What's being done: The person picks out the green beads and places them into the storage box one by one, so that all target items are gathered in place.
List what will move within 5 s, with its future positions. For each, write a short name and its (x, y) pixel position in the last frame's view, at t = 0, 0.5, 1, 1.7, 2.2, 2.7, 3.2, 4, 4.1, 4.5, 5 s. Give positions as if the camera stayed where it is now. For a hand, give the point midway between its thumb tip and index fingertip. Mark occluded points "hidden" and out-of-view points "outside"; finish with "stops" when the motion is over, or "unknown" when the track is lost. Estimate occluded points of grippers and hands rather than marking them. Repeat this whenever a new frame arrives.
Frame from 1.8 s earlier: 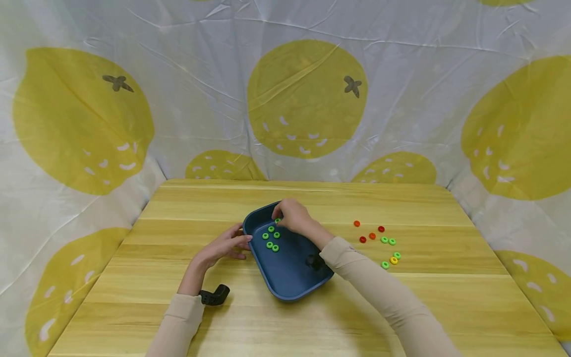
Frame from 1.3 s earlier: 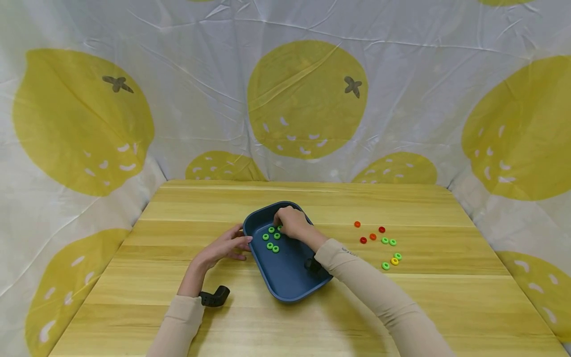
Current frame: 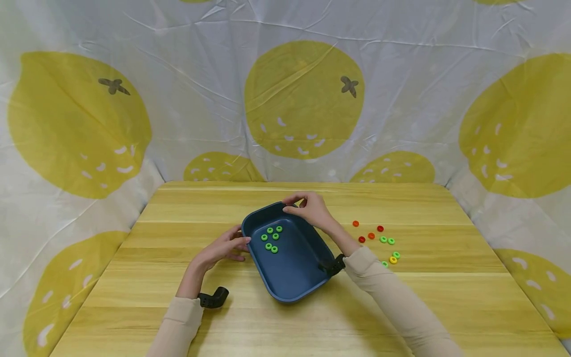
green ring bead: (383, 239) (383, 239) (383, 239) (383, 239) (383, 239) (385, 234) (370, 221) (319, 200) (313, 199) (288, 205) (279, 227)
right hand: (278, 206) (305, 208) (334, 213) (370, 230) (376, 238) (377, 235) (362, 221) (311, 201) (305, 201) (279, 207) (271, 230)

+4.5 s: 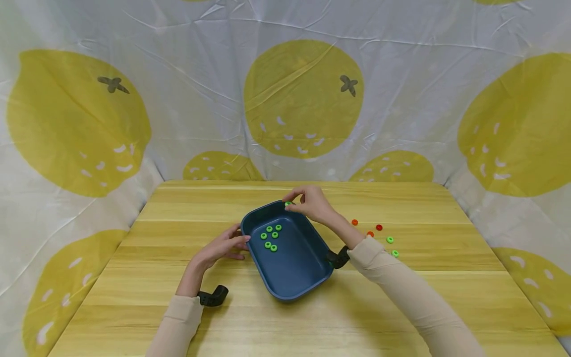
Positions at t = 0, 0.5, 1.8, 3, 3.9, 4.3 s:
green ring bead: (287, 204) (278, 226) (281, 239) stops
right hand: (279, 206) (270, 229) (265, 216) (322, 209) (369, 227) (380, 235)

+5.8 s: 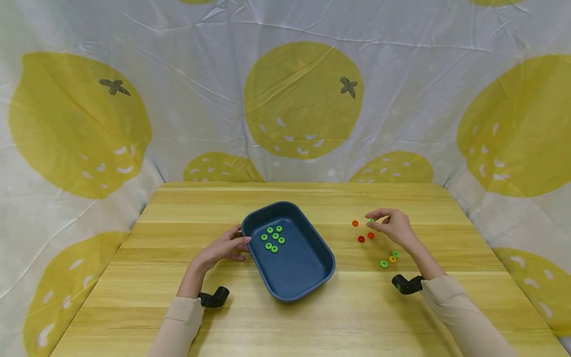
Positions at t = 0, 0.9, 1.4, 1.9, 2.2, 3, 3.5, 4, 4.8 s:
green ring bead: (371, 221) (313, 204) (282, 209) (264, 224) (258, 230) (258, 236) stops
right hand: (362, 222) (303, 206) (273, 210) (254, 226) (248, 231) (249, 233) (253, 223) (275, 217) (314, 219)

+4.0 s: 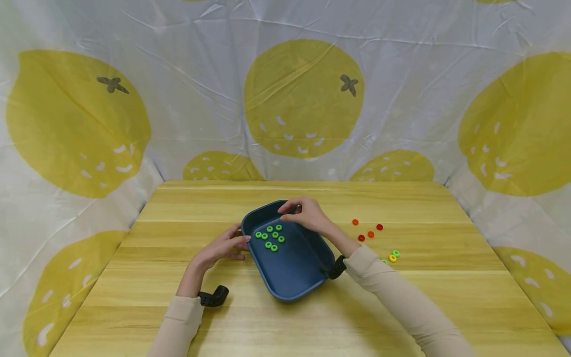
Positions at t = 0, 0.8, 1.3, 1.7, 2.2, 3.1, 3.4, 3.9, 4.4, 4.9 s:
green ring bead: (395, 253) (395, 253) (395, 253) (395, 253) (395, 253) (392, 242) (375, 230) (344, 220) (311, 213) (273, 217)
right hand: (274, 216) (314, 218) (341, 229) (368, 239) (390, 254) (386, 244) (369, 232) (337, 221) (304, 214) (266, 219)

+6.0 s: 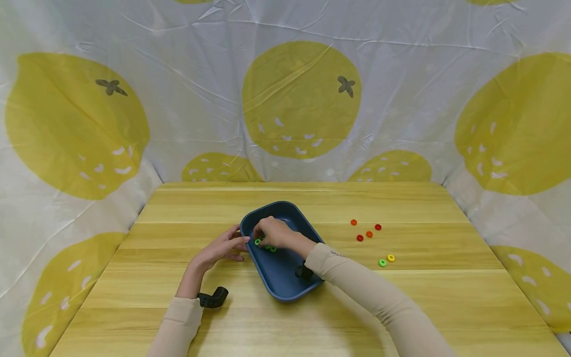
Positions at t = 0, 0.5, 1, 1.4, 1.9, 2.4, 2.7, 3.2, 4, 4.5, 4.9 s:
green ring bead: (383, 263) (383, 263) (383, 263) (383, 263) (383, 263) (383, 263) (383, 263) (383, 263) (380, 256) (368, 238) (341, 225)
right hand: (249, 244) (248, 244) (252, 227) (270, 217) (309, 214) (343, 226) (362, 244) (373, 258) (373, 258) (360, 241) (334, 227)

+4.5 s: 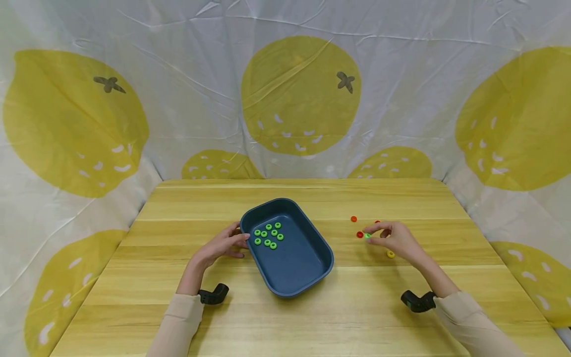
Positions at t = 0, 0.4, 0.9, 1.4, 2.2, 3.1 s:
green ring bead: (368, 235) (341, 222) (308, 215) (273, 218) (269, 236) (269, 237)
right hand: (360, 238) (333, 224) (300, 216) (265, 219) (260, 236) (262, 221)

